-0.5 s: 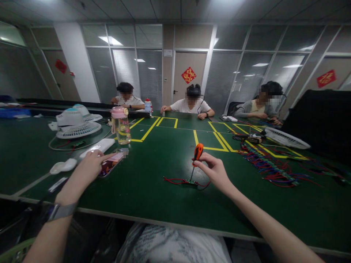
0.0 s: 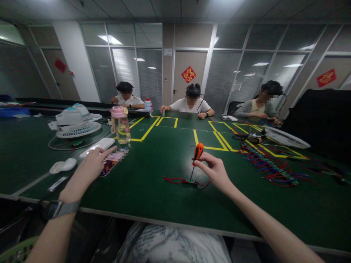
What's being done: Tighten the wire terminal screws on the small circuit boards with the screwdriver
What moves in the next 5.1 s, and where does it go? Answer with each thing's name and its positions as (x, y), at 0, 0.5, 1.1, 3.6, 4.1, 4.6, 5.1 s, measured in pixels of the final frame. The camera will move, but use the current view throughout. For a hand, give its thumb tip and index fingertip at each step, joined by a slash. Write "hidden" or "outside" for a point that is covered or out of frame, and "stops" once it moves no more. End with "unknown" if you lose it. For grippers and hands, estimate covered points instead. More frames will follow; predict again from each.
left hand: (100, 158)/(113, 147) (134, 156)/(140, 154) (114, 162)/(116, 155) unknown

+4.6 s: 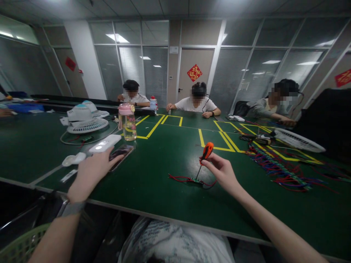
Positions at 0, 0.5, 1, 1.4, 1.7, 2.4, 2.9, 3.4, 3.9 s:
white earbud: hidden hidden hidden hidden hidden hidden hidden (172, 172) (195, 169)
left hand: (122, 156)/(114, 151) (129, 154)/(117, 154) unknown
right hand: (203, 162)/(202, 163) (203, 162)/(201, 163) (202, 162)/(201, 163) (202, 162)/(201, 163) (202, 162)/(201, 163) (202, 162)/(201, 163) (202, 162)/(202, 164) (201, 163)/(203, 154) (201, 167)/(192, 166)

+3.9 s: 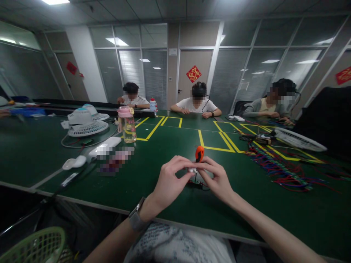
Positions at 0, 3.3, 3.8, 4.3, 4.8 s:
orange and black screwdriver: (199, 157) (197, 155) (198, 155) (203, 158) (209, 161)
left hand: (193, 172)/(197, 168) (199, 152)/(205, 145) (201, 153)/(206, 145) (205, 157)/(211, 150) (133, 149)/(134, 141)

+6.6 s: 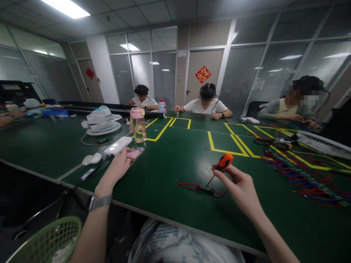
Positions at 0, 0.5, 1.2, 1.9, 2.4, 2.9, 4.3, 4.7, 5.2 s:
left hand: (129, 156)/(132, 151) (129, 156)/(125, 151) (133, 161)/(126, 154) (133, 161)/(127, 155) (136, 159)/(134, 150) stops
right hand: (215, 172)/(213, 169) (215, 172)/(213, 169) (214, 172)/(213, 170) (215, 171)/(212, 169) (214, 171)/(213, 172) (214, 171)/(213, 171) (214, 169)/(212, 160) (214, 170)/(211, 164) (214, 169)/(212, 163)

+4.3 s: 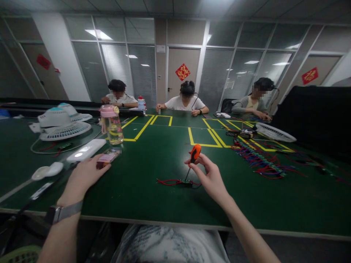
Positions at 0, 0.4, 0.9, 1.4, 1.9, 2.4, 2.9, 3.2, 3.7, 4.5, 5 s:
orange and black screwdriver: (194, 156) (194, 156) (194, 156) (195, 156) (192, 156) (187, 166) (192, 160) (187, 156) (184, 156) stops
left hand: (108, 162)/(103, 155) (109, 162)/(103, 154) (108, 162)/(103, 154) (108, 162)/(101, 154) (133, 148)/(133, 137) (195, 149)/(203, 148) (197, 152)/(208, 151) (195, 152)/(197, 144) (190, 148)/(192, 144) (184, 145)/(193, 140) (185, 144)/(192, 140)
right hand: (190, 164)/(189, 155) (190, 164)/(188, 159) (191, 164)/(188, 158) (191, 164)/(189, 159) (189, 164)/(185, 161) (184, 175)/(181, 166) (189, 183)/(187, 183) (188, 183)/(186, 183) (186, 183)/(184, 182) stops

